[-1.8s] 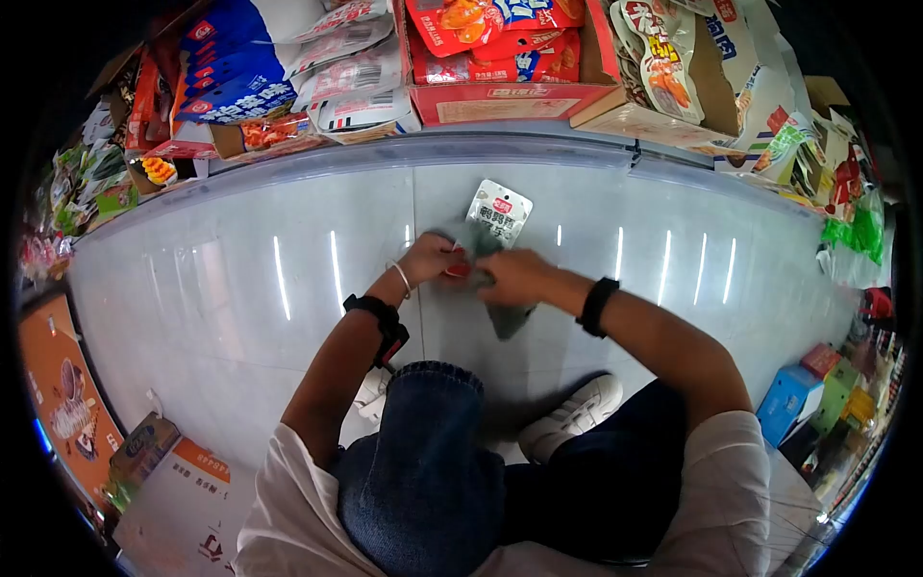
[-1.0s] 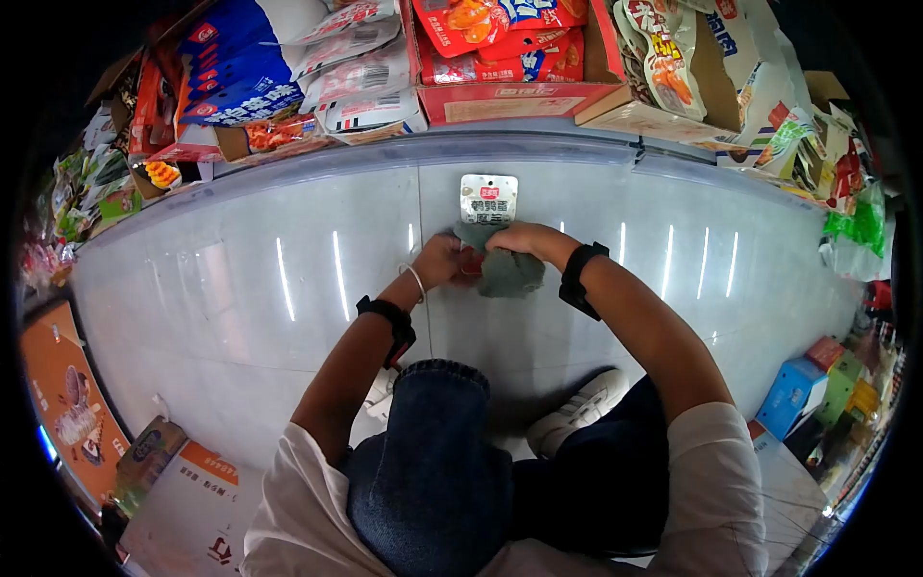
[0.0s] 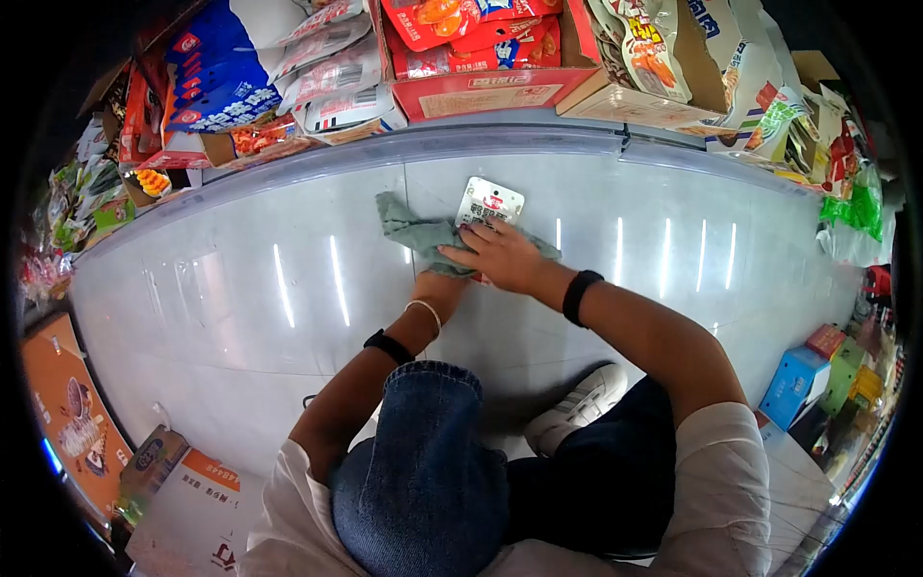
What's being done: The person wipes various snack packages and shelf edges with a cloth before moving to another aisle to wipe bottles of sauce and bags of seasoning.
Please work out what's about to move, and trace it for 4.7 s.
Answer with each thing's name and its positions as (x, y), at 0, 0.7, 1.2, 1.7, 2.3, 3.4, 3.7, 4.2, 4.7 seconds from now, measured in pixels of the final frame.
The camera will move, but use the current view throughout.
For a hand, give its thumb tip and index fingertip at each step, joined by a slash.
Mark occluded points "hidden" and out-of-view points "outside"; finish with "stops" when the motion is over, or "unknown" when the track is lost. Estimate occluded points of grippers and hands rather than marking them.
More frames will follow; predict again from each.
green cleaning cloth: (436, 239) (529, 200) (568, 247) stops
red and white snack packet: (487, 219) (481, 235) (527, 279) (526, 271) (520, 263) (773, 240) (870, 231) (843, 156) (859, 169)
left hand: (467, 273)/(464, 259) (473, 279)/(465, 232) (487, 275)/(496, 280) (484, 304)/(502, 269) (492, 301)/(504, 265) (498, 292)/(516, 260) (418, 293)/(432, 267) (382, 336)/(387, 319) (425, 300)/(434, 288)
right hand: (477, 262)/(447, 239) (552, 198)/(541, 151) (568, 276)/(570, 247) (540, 295)/(527, 275) (537, 297)/(522, 265) (767, 240)/(752, 236) (876, 264)/(870, 242) (828, 166)/(821, 165) (733, 239)/(739, 223)

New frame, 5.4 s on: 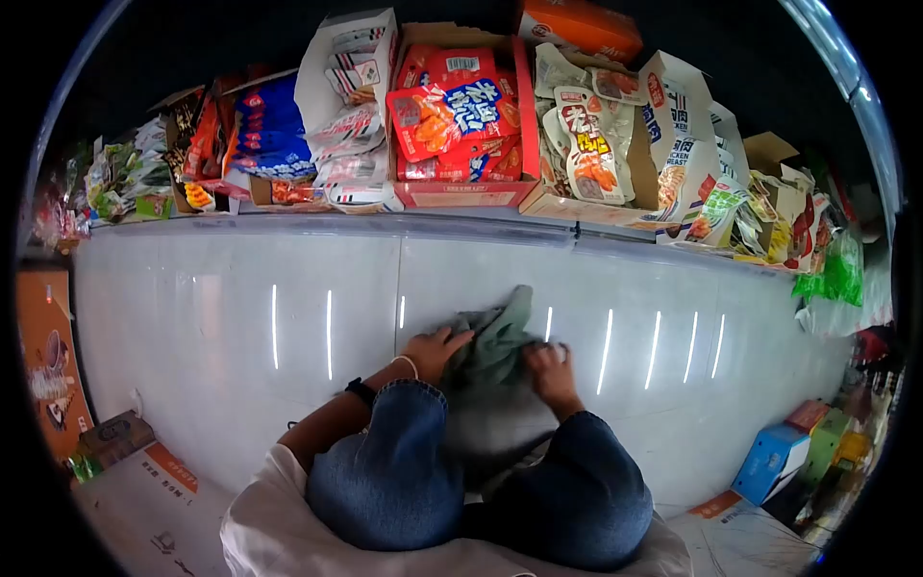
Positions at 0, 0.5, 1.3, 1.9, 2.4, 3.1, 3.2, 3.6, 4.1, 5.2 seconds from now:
green cleaning cloth: (493, 343) (604, 317) (584, 307) (497, 350) (487, 359) (527, 260) (518, 245) (481, 245) (481, 247) (520, 258)
left hand: (446, 367)/(471, 338) (439, 352)/(458, 329) (448, 366)/(465, 339) (448, 376)/(465, 352) (441, 348)/(445, 338) (427, 258)/(429, 251) (408, 236)/(413, 227) (447, 260)/(455, 228) (433, 283)/(464, 249) (467, 262)/(494, 235)
right hand: (528, 372)/(515, 354) (624, 350)/(630, 342) (604, 350)/(615, 332) (511, 380)/(523, 366) (512, 384)/(515, 373) (625, 281)/(630, 268) (601, 266)/(606, 244) (518, 275)/(493, 248) (508, 273)/(494, 253) (558, 259)/(548, 240)

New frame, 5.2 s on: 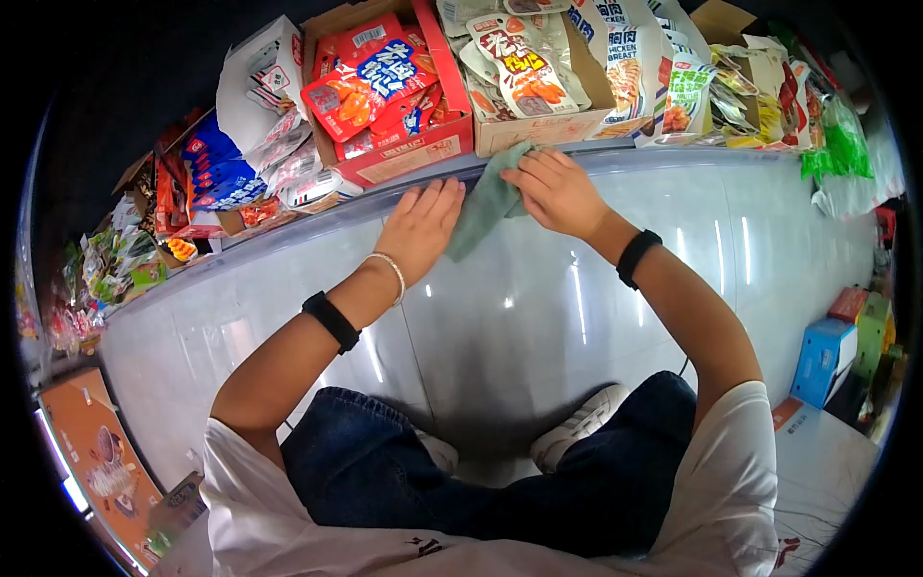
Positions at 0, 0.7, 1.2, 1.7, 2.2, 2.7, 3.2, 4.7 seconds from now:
green cleaning cloth: (490, 199) (490, 202) (483, 205) (470, 212) (470, 207) (481, 212) (416, 196) (417, 201)
left hand: (437, 220)/(455, 184) (448, 218)/(458, 190) (442, 214)/(453, 201) (434, 206)/(443, 204) (438, 202)/(444, 198) (439, 207)/(448, 192) (401, 246)/(406, 188) (423, 240)/(427, 188)
right hand: (530, 189)/(511, 172) (535, 189)/(509, 175) (524, 196)/(496, 184) (499, 215)/(477, 196) (487, 209)/(471, 199) (529, 203)/(508, 195) (437, 221)/(419, 217) (462, 224)/(422, 213)

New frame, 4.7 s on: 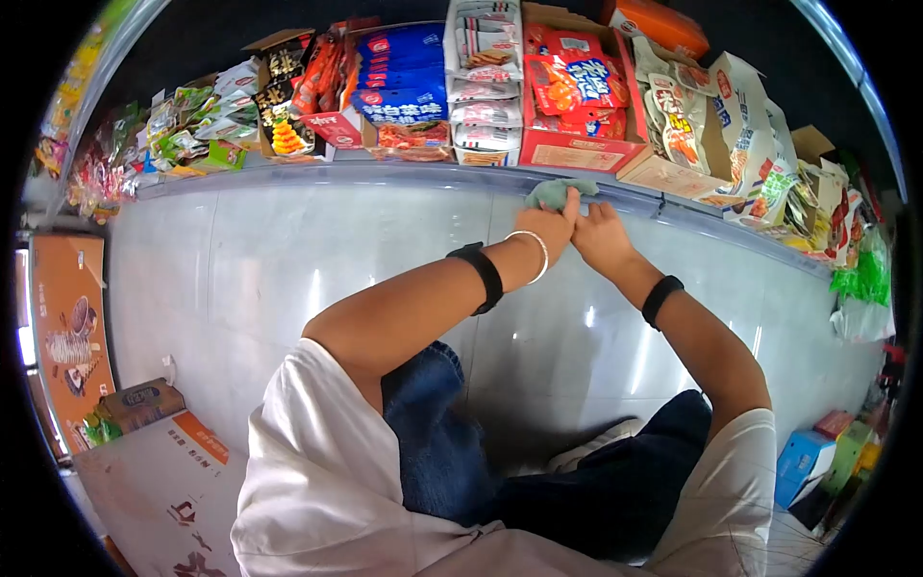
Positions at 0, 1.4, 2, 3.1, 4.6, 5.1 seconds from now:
green cleaning cloth: (555, 195) (497, 187) (510, 197) (505, 214) (518, 247) (518, 247)
green and white snack packet: hidden hidden hidden hidden (487, 267) (510, 311)
left hand: (551, 229)/(570, 187) (499, 224)/(517, 180) (524, 230)/(538, 184) (222, 161)/(212, 131) (488, 240)/(497, 238) (475, 289)/(489, 303)
right hand: (582, 229)/(553, 207) (535, 212)/(508, 191) (554, 218)/(515, 197) (545, 217)/(509, 202) (523, 270)/(509, 278) (524, 321)/(515, 317)

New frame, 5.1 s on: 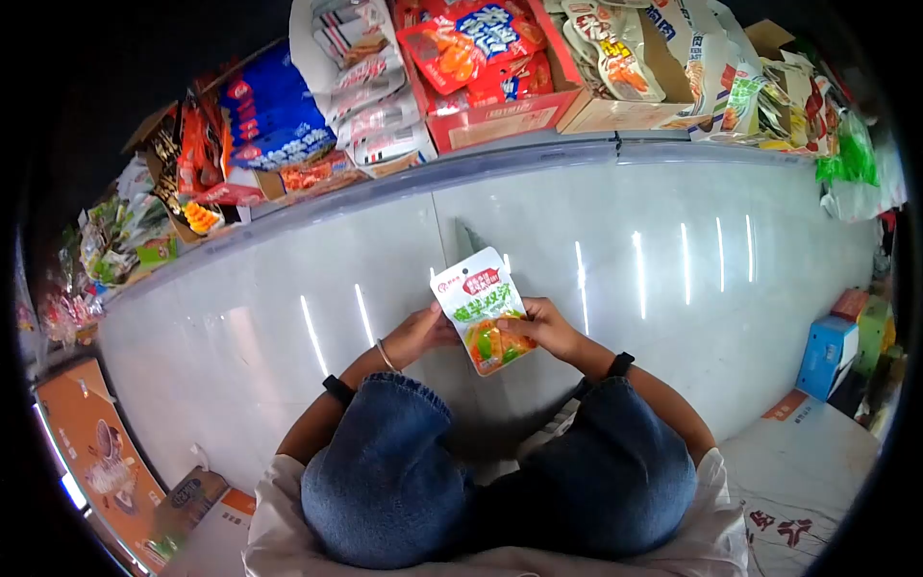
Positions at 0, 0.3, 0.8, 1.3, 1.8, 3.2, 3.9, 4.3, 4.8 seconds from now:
green cleaning cloth: (473, 242) (473, 242) (493, 274) (489, 278) (488, 292) (504, 273) (516, 313) (520, 292) (510, 264)
green and white snack packet: (485, 312) (471, 311) (473, 319) (467, 322) (464, 315) (468, 319) (471, 314) (467, 319) (466, 323)
left hand: (440, 300)/(462, 306) (459, 318)/(465, 307) (462, 323)/(466, 316) (444, 314)/(435, 281) (464, 345)/(451, 297) (465, 347)/(453, 287) (464, 343)/(451, 297) (455, 355)/(466, 323) (462, 352)/(464, 323)
right hand: (501, 321)/(490, 317) (505, 301)/(502, 308) (504, 297)/(502, 269) (504, 326)/(479, 303) (490, 353)/(476, 338) (494, 322)/(479, 305) (506, 364)/(489, 351) (507, 331)/(487, 310) (497, 299)/(469, 294)

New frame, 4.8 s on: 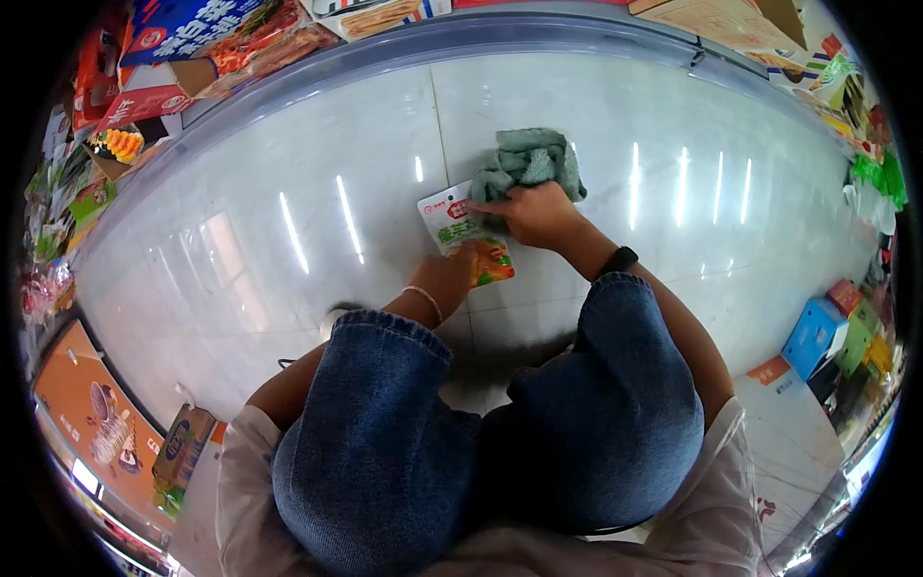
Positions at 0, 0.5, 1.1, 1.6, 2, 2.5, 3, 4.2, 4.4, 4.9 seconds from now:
green cleaning cloth: (529, 167) (523, 172) (510, 213) (515, 201) (528, 198) (531, 186) (489, 181) (91, 329) stops
green and white snack packet: (466, 235) (464, 238) (462, 234) (471, 242) (477, 257) (498, 235) (343, 216) (41, 201) (44, 196) (51, 200)
left hand: (460, 272)/(464, 236) (447, 261)/(448, 205) (447, 266)/(448, 204) (445, 260)/(444, 205) (465, 203)/(438, 171) (462, 192)/(454, 173) (343, 222)/(342, 208) (43, 230)/(35, 215) (45, 216)/(39, 201) (56, 211)/(41, 201)
right hand: (509, 211)/(473, 201) (497, 218)/(473, 201) (496, 271)/(495, 267) (489, 238)/(463, 209) (514, 215)/(484, 180) (516, 208)/(489, 171) (477, 208)/(452, 172) (95, 192)/(75, 191) (95, 201)/(71, 196) (138, 285)/(121, 283)

